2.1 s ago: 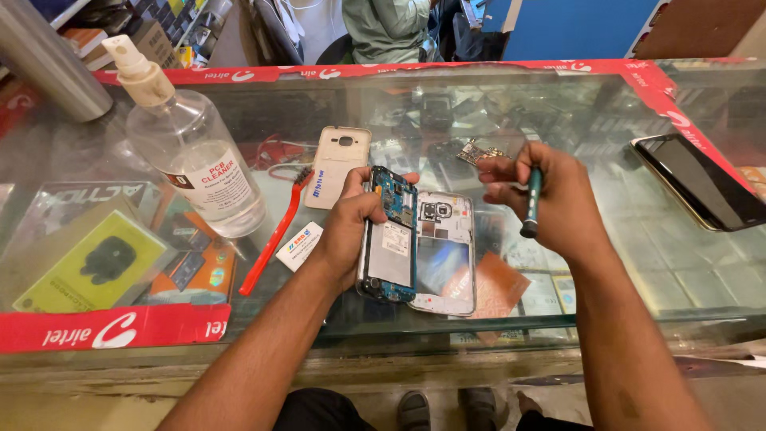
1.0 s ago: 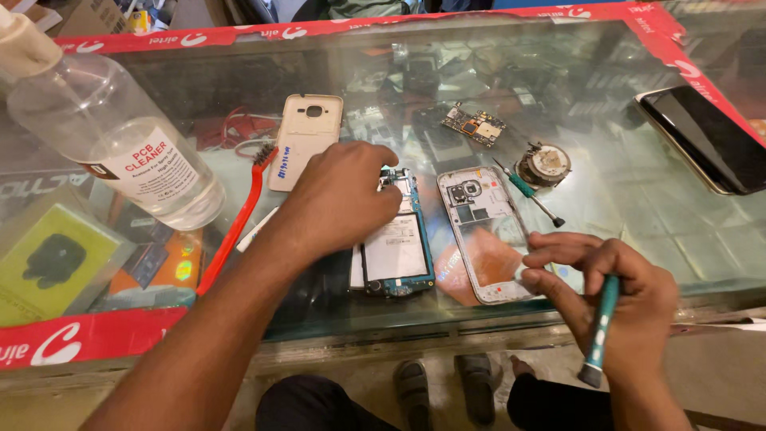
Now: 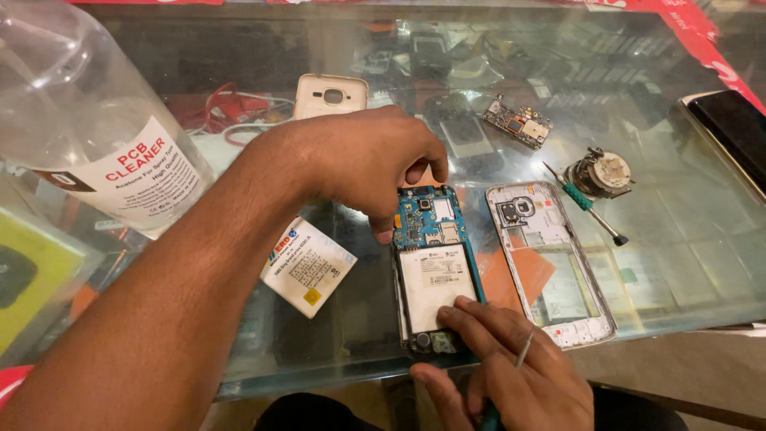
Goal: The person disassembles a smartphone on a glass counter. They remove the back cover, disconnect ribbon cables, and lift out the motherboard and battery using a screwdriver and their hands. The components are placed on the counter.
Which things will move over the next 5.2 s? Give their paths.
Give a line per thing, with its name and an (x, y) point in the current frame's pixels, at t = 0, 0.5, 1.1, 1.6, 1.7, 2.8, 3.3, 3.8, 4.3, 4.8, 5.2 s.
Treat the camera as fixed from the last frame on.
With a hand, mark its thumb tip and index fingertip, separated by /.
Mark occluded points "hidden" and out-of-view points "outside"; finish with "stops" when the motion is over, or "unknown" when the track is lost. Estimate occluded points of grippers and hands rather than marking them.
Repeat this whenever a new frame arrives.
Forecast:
teal precision screwdriver: (505, 389) (554, 396) (555, 381) (563, 372) (562, 373) (558, 376) (542, 381) (633, 376) (629, 395) (613, 391) (608, 388)
blue phone motherboard: (429, 219) (429, 219) (431, 218) (429, 216) (430, 216) (429, 217) (422, 217) (436, 220) (446, 227) stops
white and silver phone midframe: (549, 263) (549, 263) (549, 263) (549, 263) (549, 263) (549, 263) (549, 263) (549, 257) (561, 247) (563, 238) (563, 239)
left hand: (377, 239)/(433, 187) (380, 245)/(431, 187) (406, 210)/(416, 184) (414, 191)/(420, 181) (412, 192)/(420, 180) (396, 209)/(412, 185) (383, 221)/(407, 184) (436, 240)/(443, 204) (416, 217)/(413, 213) (413, 218)/(412, 206) (413, 218)/(392, 214)
right hand: (425, 365)/(455, 317) (447, 364)/(460, 369) (466, 358)/(464, 342) (491, 375)/(470, 340) (502, 351)/(484, 337) (495, 358)/(471, 341) (486, 366)/(469, 346) (649, 418)/(598, 364) (608, 374)/(581, 350) (591, 350)/(576, 333) (575, 339)/(565, 331)

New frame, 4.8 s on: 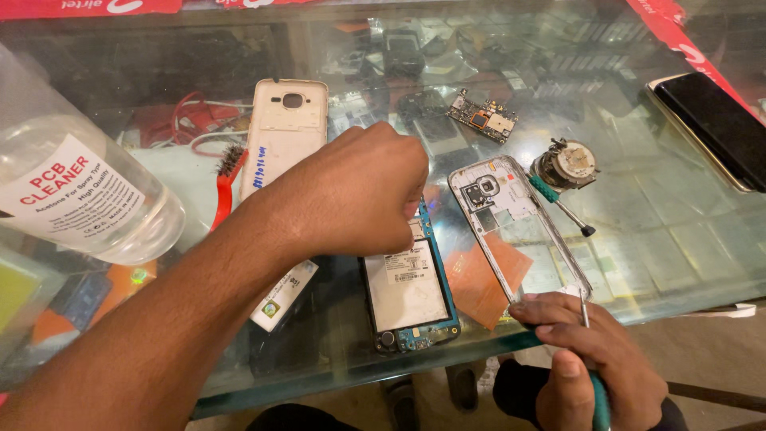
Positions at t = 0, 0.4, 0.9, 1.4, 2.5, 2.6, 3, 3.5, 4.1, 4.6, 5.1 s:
teal precision screwdriver: (596, 383) (591, 380) (656, 400) (587, 389) (599, 386) (599, 386) (595, 396) (586, 393) (573, 398) (664, 376) (626, 342)
blue phone motherboard: (420, 225) (422, 220) (398, 233) (397, 223) stops
white and silver phone midframe: (518, 235) (516, 234) (517, 241) (494, 245) (490, 248) (490, 248) (492, 259) (502, 242) (504, 237) (526, 237) (525, 229)
left hand: (388, 219)/(387, 206) (388, 219)/(367, 216) (418, 222)/(394, 206) (434, 182)/(413, 176) (423, 171)/(414, 168) (419, 175)/(411, 164) (448, 196)/(438, 176) (459, 188)/(461, 156) (470, 205)/(470, 149) (478, 191)/(506, 130) (463, 187)/(511, 104)
right hand: (572, 343)/(557, 327) (557, 332)/(547, 325) (625, 356)/(596, 334) (517, 341)/(537, 347) (540, 326)/(555, 338) (539, 329)/(554, 338) (519, 340)/(540, 354) (513, 365)/(517, 362) (503, 356)/(523, 352) (575, 326)/(604, 329) (535, 304)/(573, 319)

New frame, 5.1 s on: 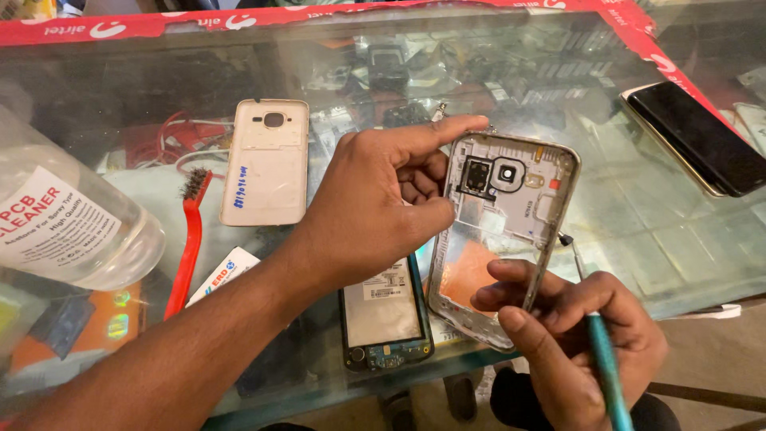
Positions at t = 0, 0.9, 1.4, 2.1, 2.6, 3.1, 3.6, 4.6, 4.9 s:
teal precision screwdriver: (602, 347) (591, 307) (584, 305) (587, 310) (734, 281) (719, 248) (701, 229) (514, 290) (522, 293)
black phone chassis with white battery bay: (381, 293) (381, 293) (381, 293) (381, 293) (381, 293) (372, 283) (375, 286) (364, 279) (373, 281)
white and silver phone midframe: (500, 239) (483, 222) (474, 221) (474, 225) (661, 192) (647, 176) (627, 178) stops
left hand: (438, 200)/(481, 120) (441, 182)/(450, 132) (430, 179)/(451, 126) (430, 187)/(445, 130) (369, 186)/(378, 168) (348, 202)/(359, 188) (348, 206)/(359, 194) (355, 214)/(367, 193) (340, 269)/(408, 178)
right hand: (515, 312)/(551, 326) (527, 260)/(545, 272) (522, 262)/(537, 276) (523, 269)/(540, 284) (703, 224)/(712, 231) (689, 197)/(701, 176) (661, 250)/(666, 229) (462, 278)/(461, 254) (464, 272)/(475, 265)

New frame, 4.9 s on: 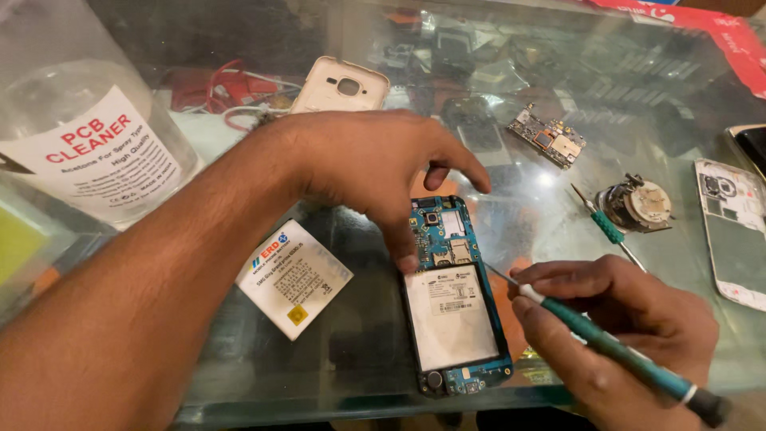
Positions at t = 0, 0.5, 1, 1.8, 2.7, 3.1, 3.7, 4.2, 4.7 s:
teal precision screwdriver: (592, 335) (585, 349) (584, 342) (545, 349) (551, 348) (550, 350) (559, 342) (527, 359) (647, 312)
black phone chassis with white battery bay: (450, 297) (449, 295) (450, 294) (445, 298) (444, 295) (445, 296) (445, 299) (447, 277) (450, 274)
blue phone motherboard: (440, 236) (439, 236) (440, 235) (438, 237) (440, 234) (441, 233) (436, 238) (441, 221) (441, 218)
left hand: (392, 268)/(479, 182) (378, 267)/(468, 201) (379, 269)/(461, 196) (379, 273)/(458, 195) (379, 264)/(482, 195) (381, 267)/(474, 206) (390, 235)/(475, 179) (406, 200)/(453, 162) (385, 228)/(462, 179)
right hand: (525, 297)/(539, 292) (530, 300)/(546, 296) (530, 291)/(534, 266) (501, 308)/(504, 283) (489, 299)/(502, 281) (489, 300)/(500, 281) (496, 301)/(510, 280) (452, 341)/(490, 294) (554, 264)/(527, 236)

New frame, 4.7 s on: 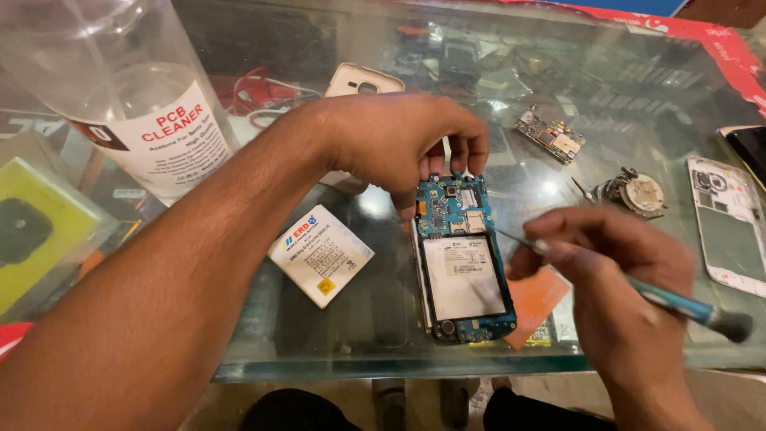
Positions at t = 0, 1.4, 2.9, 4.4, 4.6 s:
teal precision screwdriver: (640, 289) (575, 226) (631, 227) (601, 230) (591, 230)
blue phone motherboard: (454, 207) (453, 205) (500, 118) (483, 104) (477, 108)
left hand: (400, 220)/(471, 175) (410, 196)/(476, 175) (487, 105)/(503, 66) (470, 67)/(482, 58) (467, 64)/(479, 68)
right hand: (556, 249)/(532, 225) (509, 196)/(511, 187) (591, 170)/(556, 163) (518, 215)/(530, 173) (514, 214)/(523, 176)

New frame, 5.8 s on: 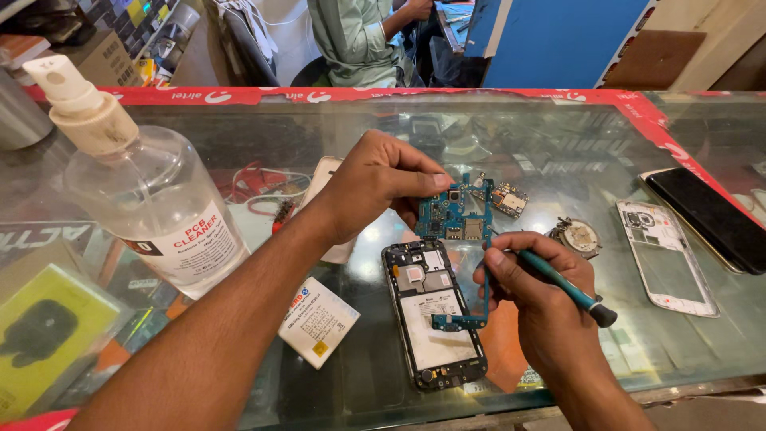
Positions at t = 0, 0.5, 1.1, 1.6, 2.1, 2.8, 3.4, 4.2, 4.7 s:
teal precision screwdriver: (553, 275) (548, 274) (543, 273) (543, 271) (544, 271) (548, 273) (541, 271) (544, 279) (507, 321)
black phone chassis with white battery bay: (432, 314) (432, 314) (432, 316) (435, 290) (409, 215) (412, 209) (416, 210) (415, 210) (411, 221)
blue phone motherboard: (456, 213) (452, 214) (507, 214) (514, 213) (514, 213) (515, 216) (503, 219) (496, 223) (410, 300)
left hand: (444, 180)/(453, 185) (447, 179)/(453, 191) (429, 243)/(433, 229) (415, 281)/(430, 229) (402, 209)/(404, 186) (422, 228)/(411, 201) (418, 227)/(411, 201) (416, 226)/(406, 202) (423, 212)/(428, 203)
right hand: (495, 253)/(491, 248) (493, 255)/(489, 240) (512, 274)/(511, 269) (519, 274)/(515, 260) (520, 275)/(511, 264) (519, 277)/(509, 272) (501, 277)/(489, 273) (483, 283)/(477, 276) (458, 303)/(452, 289)

